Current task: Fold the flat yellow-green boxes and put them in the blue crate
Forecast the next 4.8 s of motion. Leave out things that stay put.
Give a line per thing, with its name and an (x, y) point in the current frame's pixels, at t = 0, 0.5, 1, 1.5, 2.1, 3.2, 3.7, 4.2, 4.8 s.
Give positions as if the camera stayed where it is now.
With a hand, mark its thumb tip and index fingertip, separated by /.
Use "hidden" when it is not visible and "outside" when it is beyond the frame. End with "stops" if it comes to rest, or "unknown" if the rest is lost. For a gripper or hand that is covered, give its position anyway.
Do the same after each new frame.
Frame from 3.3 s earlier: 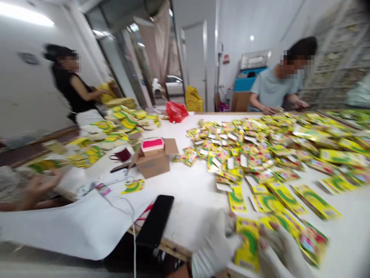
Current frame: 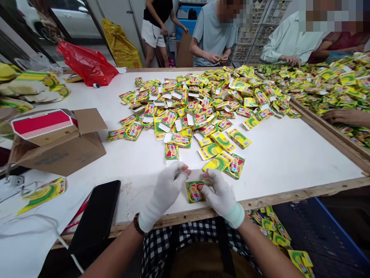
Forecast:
yellow-green box: (196, 189) (196, 197) (197, 197) (198, 199) (199, 198) (198, 199) hidden hidden hidden
yellow-green box: (172, 152) (172, 152) (172, 152) (172, 152) (172, 152) (172, 152) (170, 148) (180, 165) (195, 193)
left hand: (188, 174)/(187, 175) (191, 187)/(191, 182) (192, 188)/(190, 183) (190, 203)/(195, 195) (190, 204)/(195, 201) (189, 198)/(197, 193) (173, 154)/(179, 154) unknown
right hand: (203, 187)/(203, 178) (204, 184)/(202, 179) (202, 186)/(198, 186) (207, 200)/(200, 193) (207, 199)/(202, 196) (205, 196)/(202, 194) (249, 187)/(232, 188) (200, 192)/(195, 185) (203, 188)/(202, 174)

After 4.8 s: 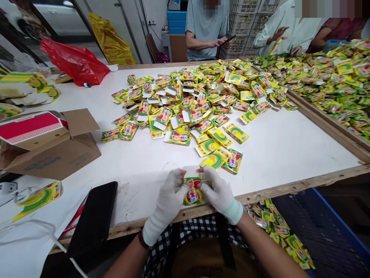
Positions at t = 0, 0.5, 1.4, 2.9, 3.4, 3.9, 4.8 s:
yellow-green box: (215, 160) (215, 160) (215, 160) (195, 185) (195, 198) (196, 198) (193, 194)
left hand: (190, 184)/(185, 175) (184, 186)/(183, 175) (185, 189)/(188, 185) (189, 183)/(182, 175) (191, 197)/(192, 184) (192, 190)/(190, 177) (184, 185)/(189, 182)
right hand: (200, 185)/(199, 171) (198, 183)/(194, 175) (198, 188)/(193, 183) (200, 184)/(202, 171) unknown

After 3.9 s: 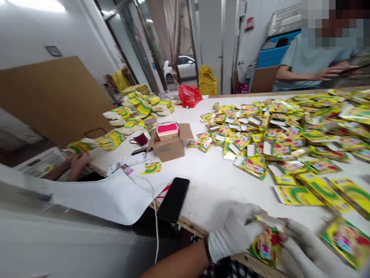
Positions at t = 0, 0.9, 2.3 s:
yellow-green box: (267, 242) (272, 235) (273, 229)
left hand: (267, 228)/(265, 213) (258, 216)/(265, 216) unknown
right hand: (281, 238)/(277, 223) (291, 238)/(284, 228) (272, 217)/(271, 215)

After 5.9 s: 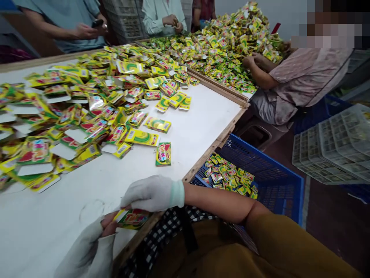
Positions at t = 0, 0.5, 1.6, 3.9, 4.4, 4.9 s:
yellow-green box: hidden hidden (106, 168) (117, 238) (108, 242) (126, 211)
left hand: (113, 222)/(110, 212) (118, 235)/(119, 224) (116, 171)/(113, 162) (108, 231)/(117, 221) (103, 239)/(110, 225) (89, 199)/(95, 188)
right hand: (129, 205)/(121, 207) (139, 211)/(130, 215) (136, 174)/(134, 173) (120, 222)/(119, 220) (114, 224)/(110, 223) (139, 195)/(139, 186)

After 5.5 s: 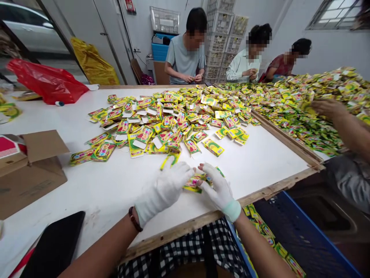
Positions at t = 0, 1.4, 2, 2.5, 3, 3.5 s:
yellow-green box: (195, 182) (181, 208) (182, 213) (294, 235) hidden hidden
yellow-green box: hidden (171, 165) (171, 165) (172, 163) (180, 194) (178, 212)
yellow-green box: hidden (174, 151) (174, 151) (174, 151) (180, 173) (177, 169)
left hand: (185, 179)/(194, 173) (174, 198)/(173, 190) (171, 207)/(175, 203) (178, 172)/(169, 158) (174, 195)/(178, 191) (173, 207)/(173, 205)
right hand: (199, 183)/(197, 172) (187, 197)/(185, 186) (189, 201)/(184, 203) (227, 190)/(214, 204) (186, 188)/(183, 185) (188, 204)/(184, 200)

